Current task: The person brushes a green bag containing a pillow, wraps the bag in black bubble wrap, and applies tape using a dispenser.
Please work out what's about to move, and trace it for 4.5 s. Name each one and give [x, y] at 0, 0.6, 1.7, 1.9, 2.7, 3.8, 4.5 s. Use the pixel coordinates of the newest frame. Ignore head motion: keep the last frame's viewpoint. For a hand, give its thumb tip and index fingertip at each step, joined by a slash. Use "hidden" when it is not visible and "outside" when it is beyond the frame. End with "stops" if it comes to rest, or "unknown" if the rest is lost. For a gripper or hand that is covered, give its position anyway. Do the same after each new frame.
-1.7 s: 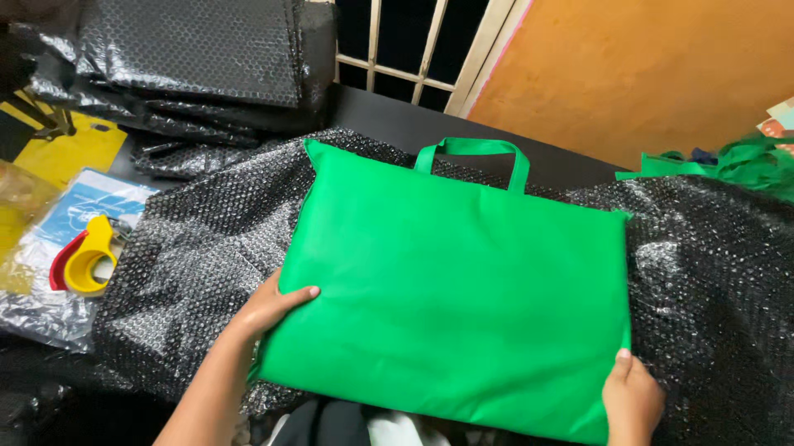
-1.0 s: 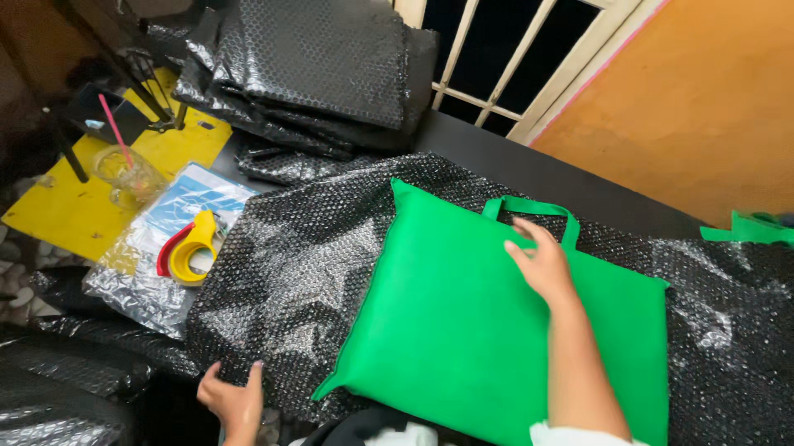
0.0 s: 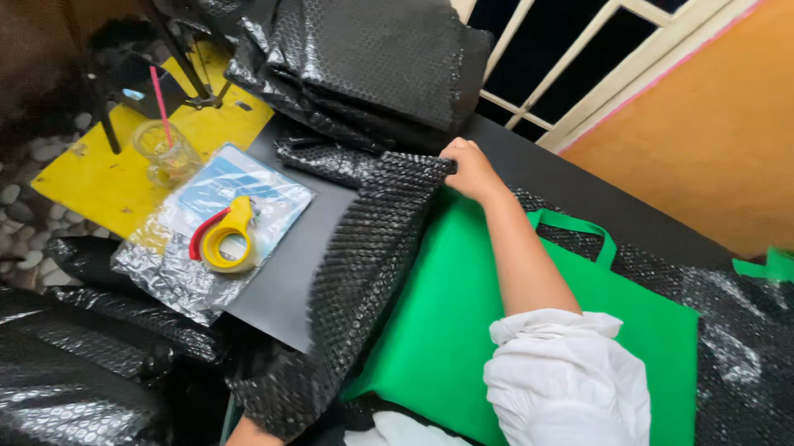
black bubble wrap sheet: [366, 266] [454, 323] [466, 296] [471, 290] [468, 253] [478, 285] [453, 290]
left hand: [307, 411]/[302, 373] outside/[417, 442] [424, 339]/[423, 336] [401, 198]/[399, 183] [439, 147]/[444, 150] [419, 228]/[419, 211] [308, 414]/[311, 399]
right hand: [453, 180]/[438, 167] [476, 226]/[484, 186] [441, 305]/[464, 251] [444, 309]/[465, 254] [446, 304]/[466, 251] [450, 312]/[471, 255] [462, 352]/[478, 289]

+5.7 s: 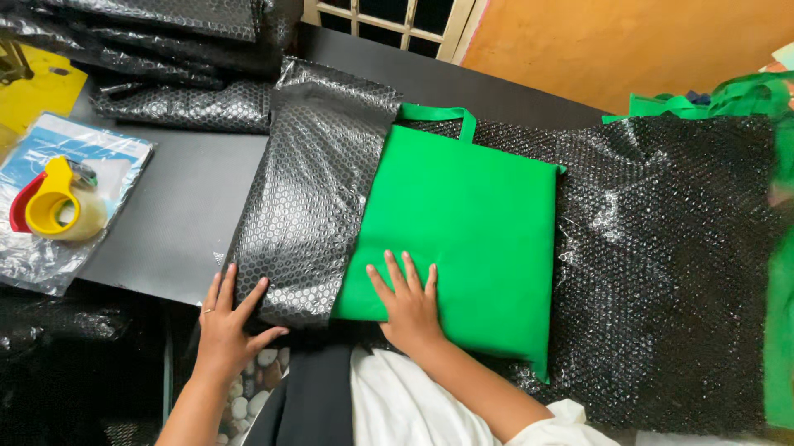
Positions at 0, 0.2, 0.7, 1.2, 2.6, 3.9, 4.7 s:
green tote bag with pillow: [447, 235] [449, 232] [460, 232] [461, 237] [370, 205] stops
black bubble wrap sheet: [316, 204] [319, 199] [316, 192] [316, 194] [640, 279] [421, 230] [417, 238]
left hand: [283, 332]/[265, 283] [289, 332]/[273, 283] [312, 296]/[309, 251] [316, 303]/[315, 252] [323, 320]/[309, 248] [391, 251]/[370, 241] [374, 254]/[360, 250]
right hand: [382, 325]/[368, 269] [379, 321]/[365, 267] [368, 315]/[365, 301] [368, 320]/[365, 316] [719, 358]/[733, 362] [323, 355]/[330, 330] [547, 299]/[547, 300]

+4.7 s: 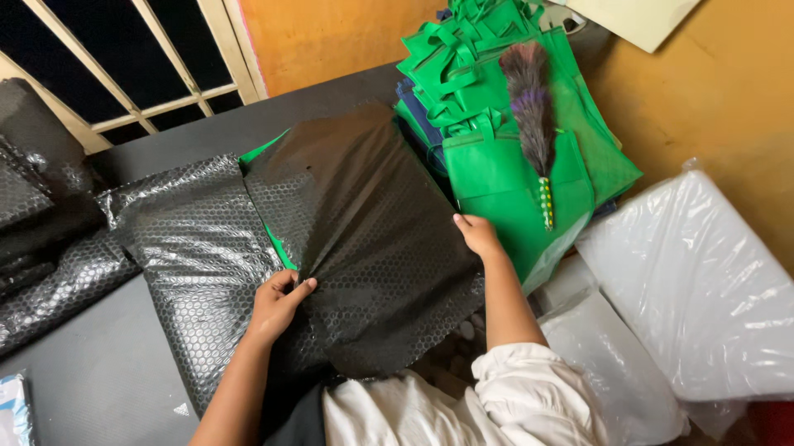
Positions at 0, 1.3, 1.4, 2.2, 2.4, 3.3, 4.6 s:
black bubble wrap sheet: [335, 248] [308, 240] [302, 236] [299, 248] [301, 248] [311, 243] [265, 267]
left hand: [312, 285]/[299, 292] [283, 289]/[255, 260] [288, 285]/[260, 258] [292, 291]/[278, 259] [295, 286]/[278, 255] [295, 285]/[288, 261] outside
right hand: [456, 215]/[458, 215] [315, 251]/[302, 235] [314, 250]/[300, 235] [294, 304]/[282, 248] [297, 302]/[281, 249] [280, 252]/[261, 238] [279, 293]/[280, 256]

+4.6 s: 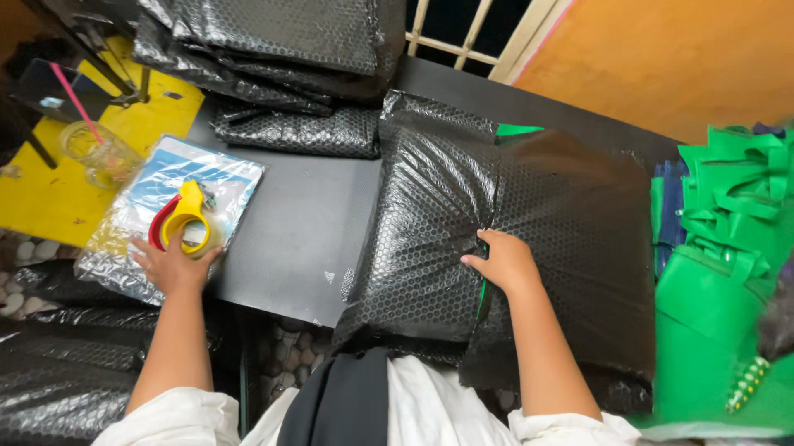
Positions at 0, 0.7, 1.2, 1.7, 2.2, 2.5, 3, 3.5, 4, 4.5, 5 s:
yellow and red tape dispenser: [186, 223] [378, 222] [537, 262] [528, 272] [522, 276] [524, 279] [529, 287] [537, 291] [555, 295] [545, 331] [514, 362]
left hand: [221, 248]/[183, 232] [354, 263]/[350, 244] [480, 282]/[477, 272] [475, 293]/[465, 282] [474, 300]/[465, 283] [479, 306]/[471, 286] [485, 316]/[478, 293] [496, 318]/[484, 295] [513, 319]/[492, 298] [502, 362]/[477, 330] [479, 408]/[455, 378]
right hand: [464, 260]/[480, 231] [467, 255]/[479, 224] [507, 241]/[505, 216] [591, 243]/[584, 223] [573, 269]/[579, 256] [572, 272]/[580, 261] [570, 282]/[574, 279] [571, 294]/[573, 298] [568, 300]/[585, 307] [574, 321]/[592, 332] [598, 316]/[622, 327]

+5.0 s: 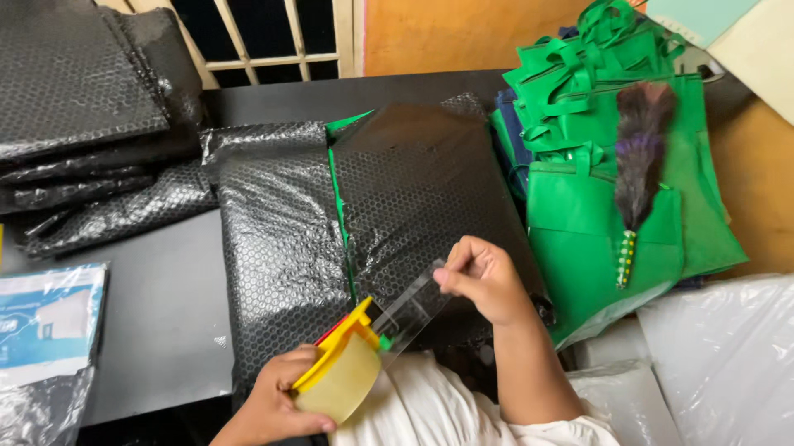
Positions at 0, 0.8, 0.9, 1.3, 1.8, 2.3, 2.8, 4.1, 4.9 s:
yellow and red tape dispenser: [341, 368] [281, 415] [265, 421] [79, 365] [128, 350] stops
piece of clear tape: [413, 310] [342, 340] [337, 342] [363, 307] [390, 269] [405, 215] [383, 219] [347, 226] [347, 229]
left hand: [337, 424]/[321, 400] outside outside [106, 398]/[77, 421] [178, 350]/[135, 351] [317, 279]/[322, 247] [338, 270]/[329, 248] [352, 244]/[340, 247] [351, 247]/[341, 250]
right hand: [434, 277]/[455, 277] [343, 333]/[359, 330] [337, 336]/[355, 334] [372, 308]/[383, 307] [406, 281]/[418, 269] [422, 218]/[422, 214] [396, 221]/[401, 216] [347, 226]/[353, 220] [343, 234]/[352, 217]

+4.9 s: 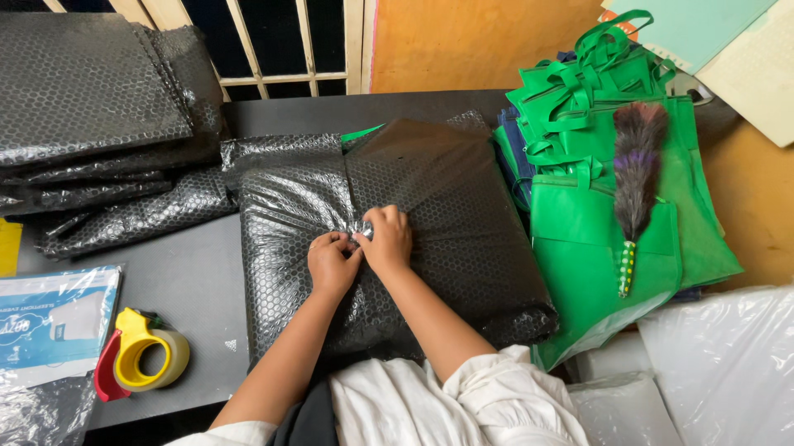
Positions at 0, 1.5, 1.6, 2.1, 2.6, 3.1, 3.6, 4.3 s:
green tote bag with pillow: [359, 135] [359, 135] [359, 135] [364, 126] [374, 96] [312, 109] stops
black bubble wrap sheet: [385, 242] [394, 240] [394, 237] [390, 228] [392, 205] [384, 206] [350, 209] [361, 211]
yellow and red tape dispenser: [143, 354] [143, 354] [143, 354] [143, 354] [143, 354] [144, 352] [144, 348] [200, 371]
left hand: [362, 251]/[352, 254] [352, 270]/[333, 234] [304, 272]/[279, 242] [270, 290]/[253, 284] [282, 269]/[249, 254] [187, 373]/[147, 365] [173, 364]/[154, 367] [226, 428]/[202, 431]
right hand: [356, 237]/[366, 221] [385, 258]/[392, 211] [438, 234]/[452, 195] [514, 239]/[513, 230] [486, 229]/[508, 195] [386, 279]/[394, 237] [316, 302]/[315, 276] [183, 343]/[157, 308]

